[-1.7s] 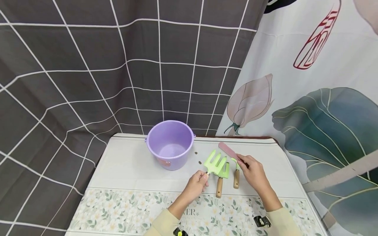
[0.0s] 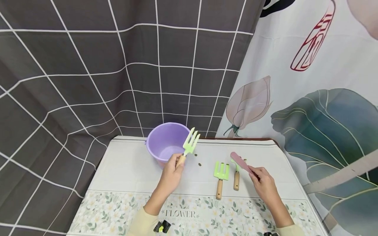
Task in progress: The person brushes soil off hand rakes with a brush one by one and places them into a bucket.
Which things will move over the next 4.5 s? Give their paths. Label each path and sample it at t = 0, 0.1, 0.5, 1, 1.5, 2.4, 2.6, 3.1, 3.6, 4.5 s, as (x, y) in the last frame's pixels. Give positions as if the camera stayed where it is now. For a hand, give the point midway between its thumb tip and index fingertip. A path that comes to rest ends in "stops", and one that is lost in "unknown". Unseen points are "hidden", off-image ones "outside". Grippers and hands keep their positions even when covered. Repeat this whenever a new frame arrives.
green three-tine hand rake with wooden handle: (187, 151) (183, 148) (175, 144) (168, 142) (167, 145) (167, 147) (168, 148) (170, 146) (171, 144) (173, 142)
pink brush: (244, 165) (244, 165) (245, 167) (244, 170) (243, 173) (243, 174) (243, 175) (244, 176) (243, 177) (246, 174)
left hand: (185, 160) (181, 157) (170, 151) (164, 146) (166, 143) (167, 143) (168, 144) (170, 143) (172, 136) (175, 130)
right hand: (253, 171) (254, 171) (254, 173) (253, 175) (252, 179) (251, 180) (251, 180) (253, 181) (252, 182) (255, 179)

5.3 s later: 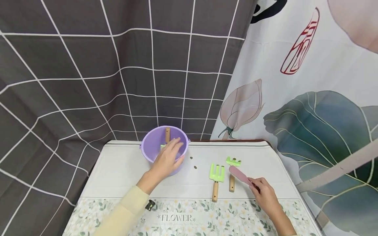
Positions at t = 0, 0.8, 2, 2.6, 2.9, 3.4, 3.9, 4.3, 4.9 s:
green three-tine hand rake with wooden handle: (216, 182) (216, 182) (216, 182) (216, 182) (216, 181) (216, 181) (214, 177) (212, 174) (206, 173)
pink brush: (243, 178) (242, 178) (241, 180) (241, 180) (241, 181) (240, 182) (240, 181) (235, 177) (226, 172)
left hand: (185, 150) (204, 172) (215, 187) (218, 192) (218, 191) (218, 193) (217, 189) (215, 184) (209, 180)
right hand: (252, 183) (250, 183) (250, 185) (249, 186) (249, 187) (249, 187) (248, 186) (243, 182) (234, 177)

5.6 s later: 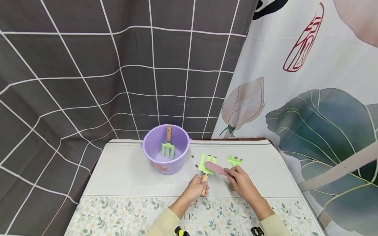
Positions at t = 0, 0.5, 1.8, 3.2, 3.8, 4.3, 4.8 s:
pink brush: (220, 170) (221, 164) (222, 163) (225, 157) (223, 164) (224, 157) (221, 164)
right hand: (229, 174) (229, 168) (231, 166) (235, 161) (231, 167) (233, 161) (230, 167)

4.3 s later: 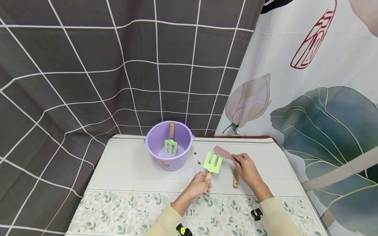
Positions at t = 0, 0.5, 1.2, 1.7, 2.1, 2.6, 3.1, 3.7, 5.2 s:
pink brush: (227, 155) (224, 162) (225, 158) (227, 154) (229, 152) (221, 166) (223, 159) (229, 152) (230, 158)
right hand: (236, 159) (233, 165) (233, 162) (235, 157) (238, 156) (230, 169) (231, 163) (237, 157) (239, 163)

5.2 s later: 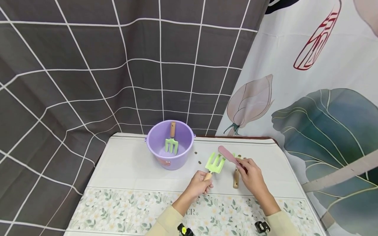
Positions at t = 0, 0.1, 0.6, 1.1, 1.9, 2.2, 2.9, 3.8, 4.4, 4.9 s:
pink brush: (232, 158) (233, 158) (235, 159) (229, 164) (223, 167) (224, 163) (230, 156) (231, 156) (225, 164) (229, 160)
right hand: (240, 163) (241, 163) (244, 164) (238, 169) (231, 171) (233, 166) (239, 161) (240, 159) (235, 167) (238, 164)

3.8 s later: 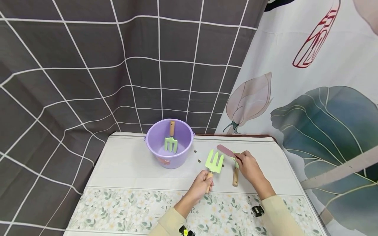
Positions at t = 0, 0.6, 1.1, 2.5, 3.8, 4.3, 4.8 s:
pink brush: (230, 154) (225, 162) (228, 158) (224, 157) (222, 157) (226, 151) (222, 156)
right hand: (239, 157) (234, 165) (237, 162) (233, 160) (231, 161) (235, 154) (232, 159)

